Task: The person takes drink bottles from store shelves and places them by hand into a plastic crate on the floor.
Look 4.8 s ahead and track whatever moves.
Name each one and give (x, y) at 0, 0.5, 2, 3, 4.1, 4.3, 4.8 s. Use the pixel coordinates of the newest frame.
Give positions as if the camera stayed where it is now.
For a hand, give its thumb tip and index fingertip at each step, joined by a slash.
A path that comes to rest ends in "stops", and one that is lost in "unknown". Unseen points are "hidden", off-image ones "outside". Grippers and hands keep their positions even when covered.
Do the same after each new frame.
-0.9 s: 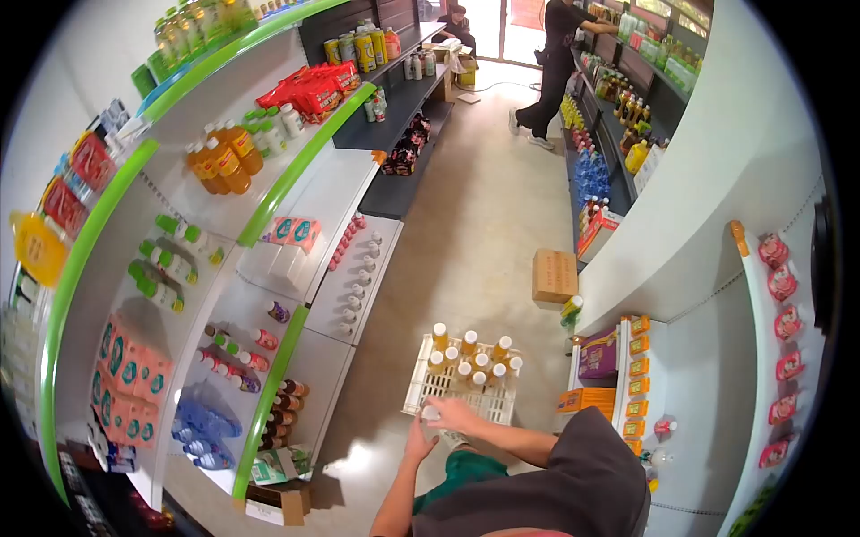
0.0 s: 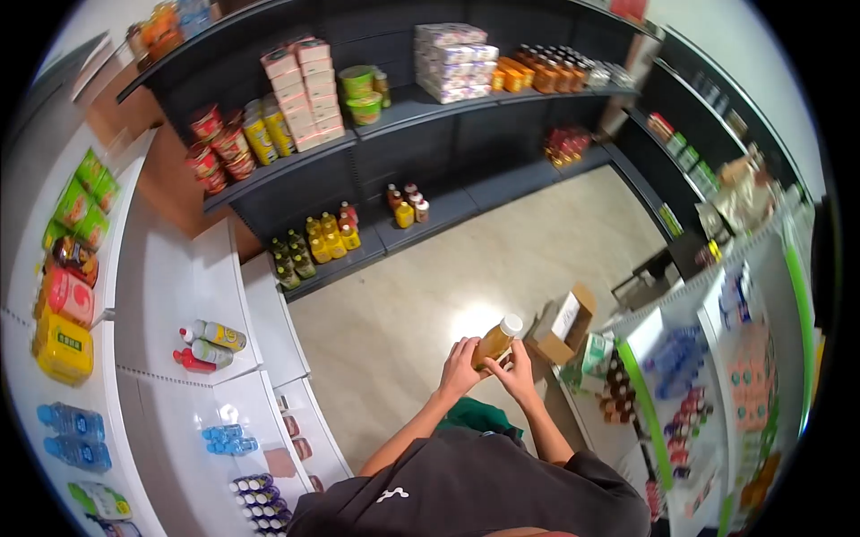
amber tea bottle with white cap: (496, 344) (431, 185) (393, 78) hidden hidden hidden hidden
left hand: (494, 366)/(483, 340) (428, 212)/(419, 193) (409, 83)/(398, 80) (415, 266)/(410, 278) (549, 423)/(547, 423) (556, 454)/(550, 449) (552, 519)/(548, 515)
right hand: (489, 361)/(504, 340) (428, 198)/(436, 189) (391, 85)/(396, 84) (407, 189)/(402, 191) outside (492, 535)/(486, 536) outside

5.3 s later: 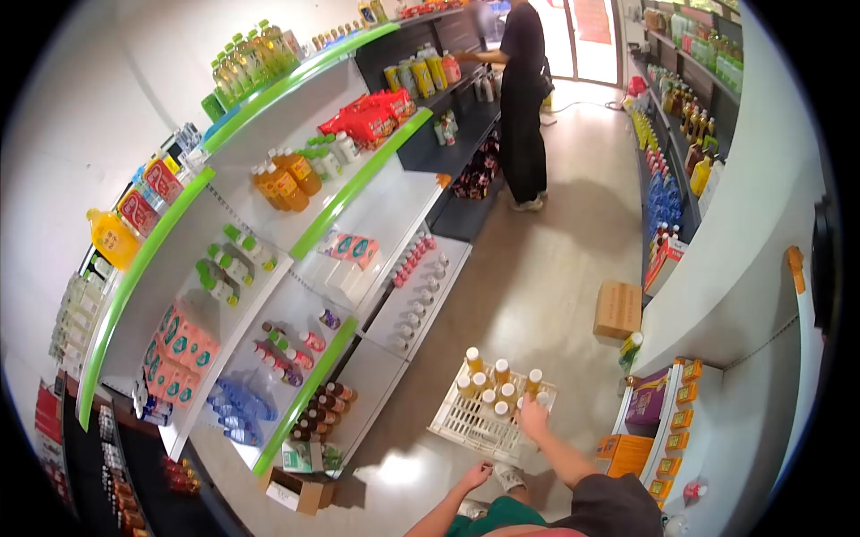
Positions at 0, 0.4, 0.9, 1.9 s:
amber tea bottle with white cap: (523, 408) (512, 438) outside outside
left hand: (493, 468)/(492, 466) (490, 503)/(482, 490) outside outside
right hand: (517, 412)/(528, 401) (504, 468)/(507, 448) outside outside

